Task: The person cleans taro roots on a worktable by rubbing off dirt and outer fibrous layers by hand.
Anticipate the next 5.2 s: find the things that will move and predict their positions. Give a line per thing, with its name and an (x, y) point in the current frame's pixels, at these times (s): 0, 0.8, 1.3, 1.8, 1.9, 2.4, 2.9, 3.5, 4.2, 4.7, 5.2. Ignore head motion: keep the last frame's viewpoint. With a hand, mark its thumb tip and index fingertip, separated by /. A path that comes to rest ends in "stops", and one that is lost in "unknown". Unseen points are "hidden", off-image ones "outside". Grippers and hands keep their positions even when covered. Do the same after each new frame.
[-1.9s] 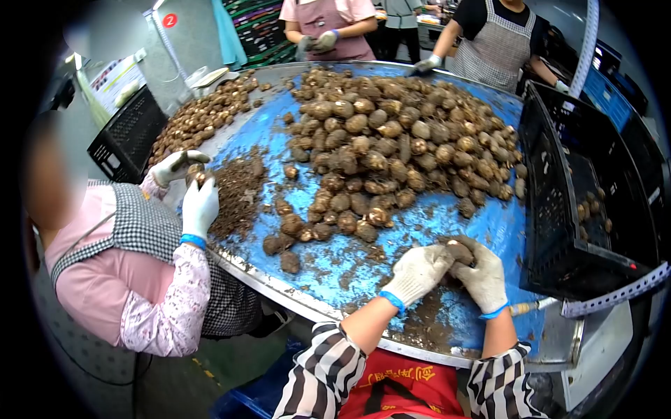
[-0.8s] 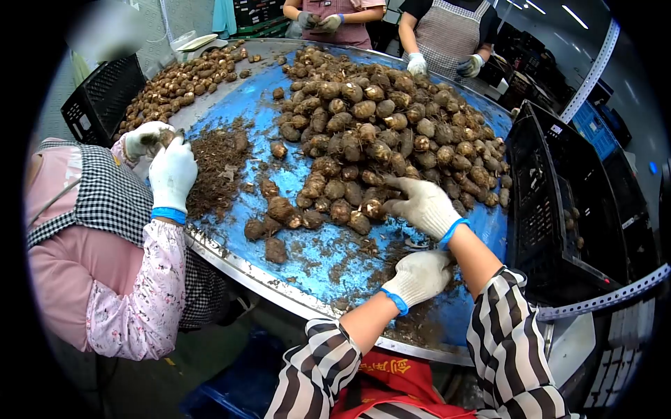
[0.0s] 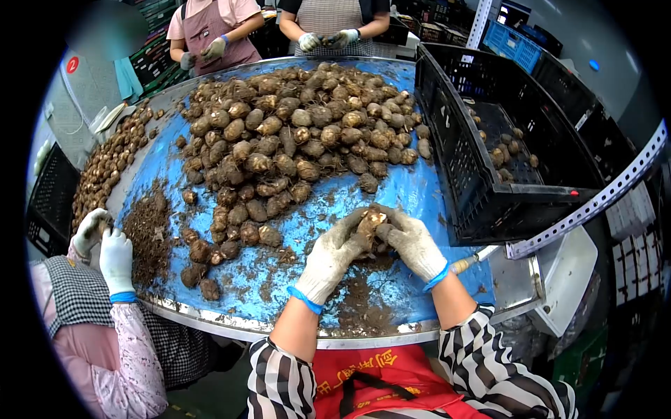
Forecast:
oval taro root with a yellowish end: hidden hidden hidden (281, 199) (325, 178) (366, 225) (361, 224) (370, 231) (367, 227) (361, 226) (361, 222)
left hand: (364, 232)/(358, 208) (343, 222)/(358, 217) (377, 245)/(381, 251) (352, 229)/(358, 228) (342, 225)/(349, 220) (358, 227)/(359, 208) (358, 233)/(351, 212) (372, 242)/(359, 219) (370, 240)/(359, 216) (365, 235)/(358, 217) (365, 229)/(354, 203)
right hand: (377, 227)/(375, 207) (384, 219)/(378, 200) (291, 220)/(296, 210) (279, 217)/(280, 189) (319, 194)/(324, 164) (380, 223)/(367, 205) (365, 224)/(363, 205) (383, 212)/(368, 212) (381, 220)/(373, 219) (380, 220)/(371, 216) (385, 217)/(375, 210)

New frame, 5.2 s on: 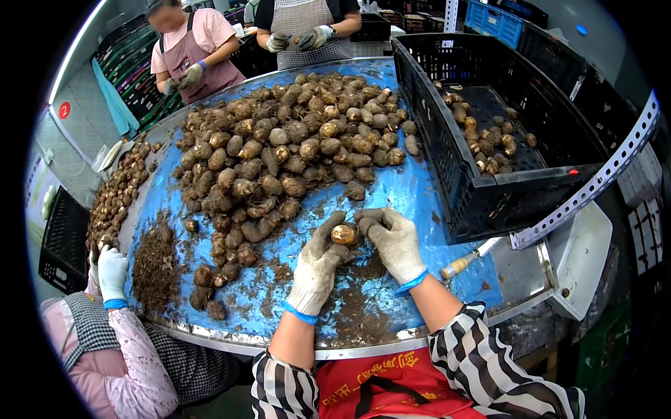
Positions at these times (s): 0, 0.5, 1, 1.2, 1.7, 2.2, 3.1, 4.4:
right hand: (370, 226)/(359, 220) (361, 238)/(355, 228) (365, 230)/(358, 218) (364, 235)/(360, 228) (356, 237)/(355, 226) (360, 235)/(358, 228) (354, 257)/(343, 254) (367, 235)/(355, 224)

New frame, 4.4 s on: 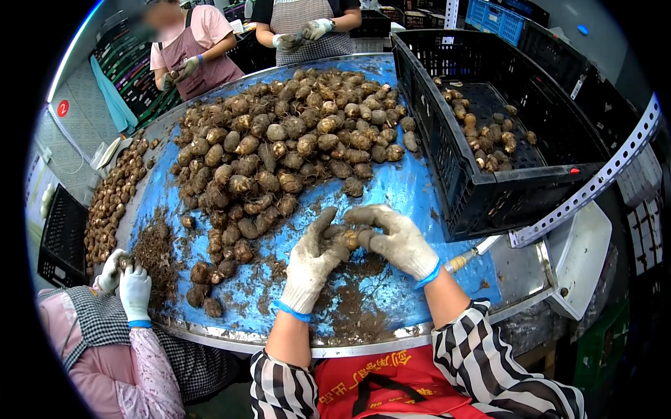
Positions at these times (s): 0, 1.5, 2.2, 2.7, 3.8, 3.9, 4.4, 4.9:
oval taro root with a yellowish end: (348, 240) (345, 240) (345, 240) (364, 249) (355, 250) (349, 246) (342, 240) (342, 243)
left hand: (346, 246)/(330, 215) (355, 256)/(346, 221) (354, 252)/(346, 219) (362, 262)/(356, 227) (362, 254)/(361, 235) (346, 246)/(357, 225) (334, 238)/(349, 219) (323, 236)/(357, 225)
right hand: (364, 232)/(352, 221) (373, 224)/(363, 208) (362, 242)/(357, 232) (370, 226)/(366, 221) (376, 221)/(367, 216) (382, 221)/(372, 213) (360, 245)/(354, 232) (386, 225)/(377, 218)

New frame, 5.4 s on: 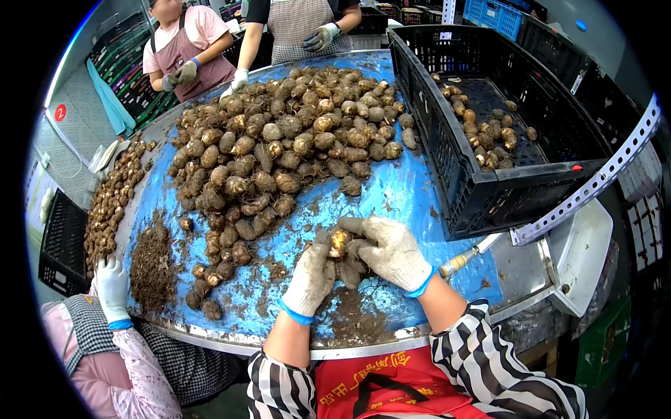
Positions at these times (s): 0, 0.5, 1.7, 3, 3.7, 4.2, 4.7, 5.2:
oval taro root with a yellowish end: (339, 242) (343, 247) (333, 240) (337, 247) (311, 236) (341, 247) (357, 255) (373, 262)
left hand: (321, 235)/(342, 230) (331, 241)/(348, 234) (317, 233)/(338, 217) (318, 240)/(352, 228) (297, 221)/(326, 208) (327, 239)/(340, 221) (337, 241)/(344, 238) (307, 231)/(320, 218)
right hand: (356, 245)/(349, 227) (362, 236)/(351, 228) (353, 244)/(349, 229) (376, 228)/(364, 213) (354, 250)/(345, 244) (357, 247)/(354, 240) (345, 262)/(332, 226) (364, 267)/(366, 258)

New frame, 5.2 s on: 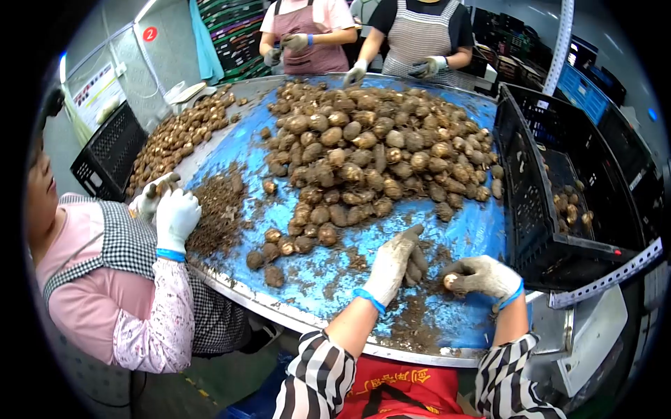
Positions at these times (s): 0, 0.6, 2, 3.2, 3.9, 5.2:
round taro root with an orange tip: (328, 234) (326, 233) (438, 260) (426, 257) (432, 260) (432, 262)
left hand: (411, 236)/(419, 229) (403, 245)/(411, 240) (442, 254)/(450, 241) (443, 261)/(434, 238) (442, 274)/(437, 242) (443, 272)/(441, 237)
right hand: (447, 282)/(446, 276) (323, 227)/(334, 223) (457, 247)/(452, 238) (452, 256)/(450, 247) stops

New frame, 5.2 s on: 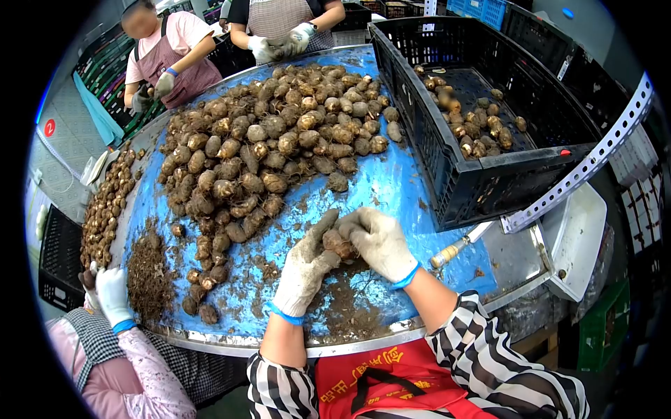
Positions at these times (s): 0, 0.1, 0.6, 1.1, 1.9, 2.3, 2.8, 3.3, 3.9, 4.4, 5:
round taro root with an orange tip: (339, 243) (338, 243) (334, 242) (329, 245) (330, 241) (324, 237) (323, 238) (328, 241) (323, 239) (335, 247) (329, 237)
left hand: (339, 256)/(331, 215) (338, 254)/(330, 214) (336, 251)/(334, 215) (320, 247)/(349, 229) (308, 235)/(335, 212) (299, 232)/(327, 222) (305, 240)/(333, 218) (311, 233)/(328, 214) (302, 232)/(320, 227) (326, 238)/(329, 229) (318, 236)/(321, 218)
right hand: (349, 231)/(343, 222) (358, 226)/(352, 219) (350, 231)/(345, 221) (344, 242)/(336, 227) (351, 233)/(344, 225) (336, 245)/(329, 225) (360, 225)/(349, 211) (345, 237)/(343, 230) (337, 242)/(332, 225) (347, 236)/(339, 233) (343, 239)/(340, 227)

